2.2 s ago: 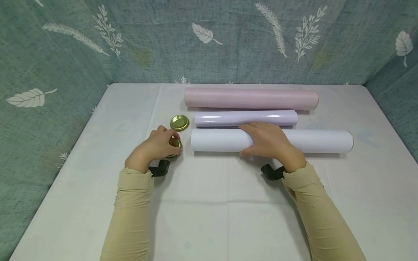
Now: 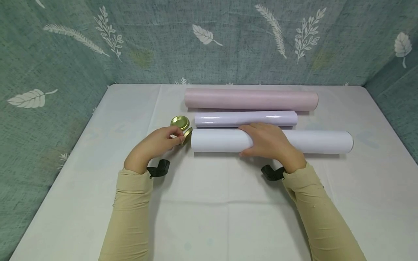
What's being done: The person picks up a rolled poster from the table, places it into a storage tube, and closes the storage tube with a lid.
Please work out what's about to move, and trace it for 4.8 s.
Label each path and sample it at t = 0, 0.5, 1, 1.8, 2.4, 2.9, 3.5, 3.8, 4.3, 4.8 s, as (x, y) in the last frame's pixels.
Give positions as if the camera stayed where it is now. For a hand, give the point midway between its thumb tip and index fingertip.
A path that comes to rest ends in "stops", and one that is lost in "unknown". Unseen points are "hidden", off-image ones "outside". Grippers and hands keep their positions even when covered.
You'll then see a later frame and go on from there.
left hand: (176, 139) (182, 144) (183, 144) (184, 138) (183, 143) (184, 145) (185, 135) stops

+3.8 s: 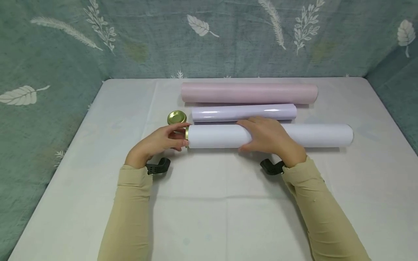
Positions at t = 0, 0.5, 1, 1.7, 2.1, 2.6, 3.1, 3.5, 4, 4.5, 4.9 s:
gold metal lid: (187, 136) (187, 136) (188, 134) (190, 136) (192, 135) (193, 136) (197, 133) (197, 133) (196, 133) stops
white storage tube: (271, 136) (271, 135) (272, 135) (274, 136) (277, 136) (279, 136) (281, 132) (281, 132) (280, 131) (278, 132) (276, 132)
left hand: (182, 134) (182, 135) (182, 132) (185, 132) (187, 130) (188, 131) (190, 130) (191, 129) (190, 129) (189, 129) (188, 132)

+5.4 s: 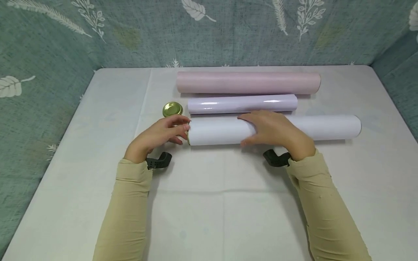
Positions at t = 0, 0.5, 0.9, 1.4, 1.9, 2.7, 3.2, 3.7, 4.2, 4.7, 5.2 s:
glossy lavender rolled poster: (242, 104) (242, 104) (242, 104) (240, 107) (239, 108) (239, 112) (235, 112) (234, 111) (227, 111) (219, 108) (213, 108)
pink storage tube: (249, 83) (249, 83) (249, 83) (249, 83) (249, 83) (249, 83) (249, 83) (249, 83) (249, 83) (251, 87) (261, 82)
left hand: (181, 122) (178, 110) (183, 113) (184, 116) (179, 113) (182, 118) (177, 119) (176, 117) (172, 118) (163, 109) (156, 106)
right hand: (232, 131) (233, 127) (236, 120) (234, 110) (236, 95) (226, 81) (226, 65) (221, 73) (221, 81) (224, 88) (237, 85)

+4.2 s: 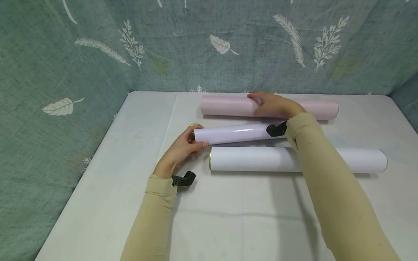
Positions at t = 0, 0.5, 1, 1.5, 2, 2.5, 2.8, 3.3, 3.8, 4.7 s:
glossy lavender rolled poster: (249, 132) (241, 129) (236, 129) (227, 128) (223, 130) (221, 131) (211, 131) (204, 132) (199, 129) (196, 130)
pink storage tube: (270, 107) (271, 111) (282, 108) (285, 109) (291, 113) (298, 120) (298, 123) (301, 124) (299, 125) hidden
left hand: (198, 136) (191, 128) (185, 125) (177, 123) (175, 120) (174, 120) (164, 121) (160, 121) stops
right hand: (242, 104) (245, 111) (259, 109) (264, 109) (272, 113) (277, 117) (277, 121) stops

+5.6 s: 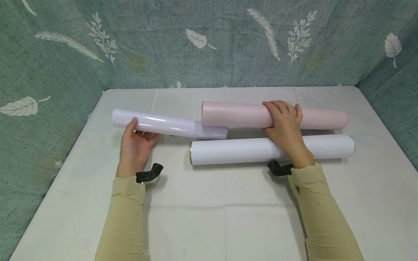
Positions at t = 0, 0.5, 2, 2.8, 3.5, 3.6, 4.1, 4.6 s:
glossy lavender rolled poster: (170, 126) (168, 126) (160, 125) (150, 123) (143, 122) stops
left hand: (131, 118) (129, 117) (122, 118) (112, 123) (106, 125) (105, 125) unknown

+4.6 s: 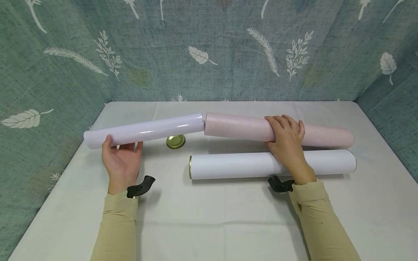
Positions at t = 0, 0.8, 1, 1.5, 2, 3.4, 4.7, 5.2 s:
glossy lavender rolled poster: (145, 131) (146, 131) (147, 131) (150, 131) (151, 132) (163, 133) (173, 133) (174, 133)
left hand: (107, 135) (108, 133) (108, 133) (111, 132) (110, 133) (106, 135) (117, 134) (117, 134)

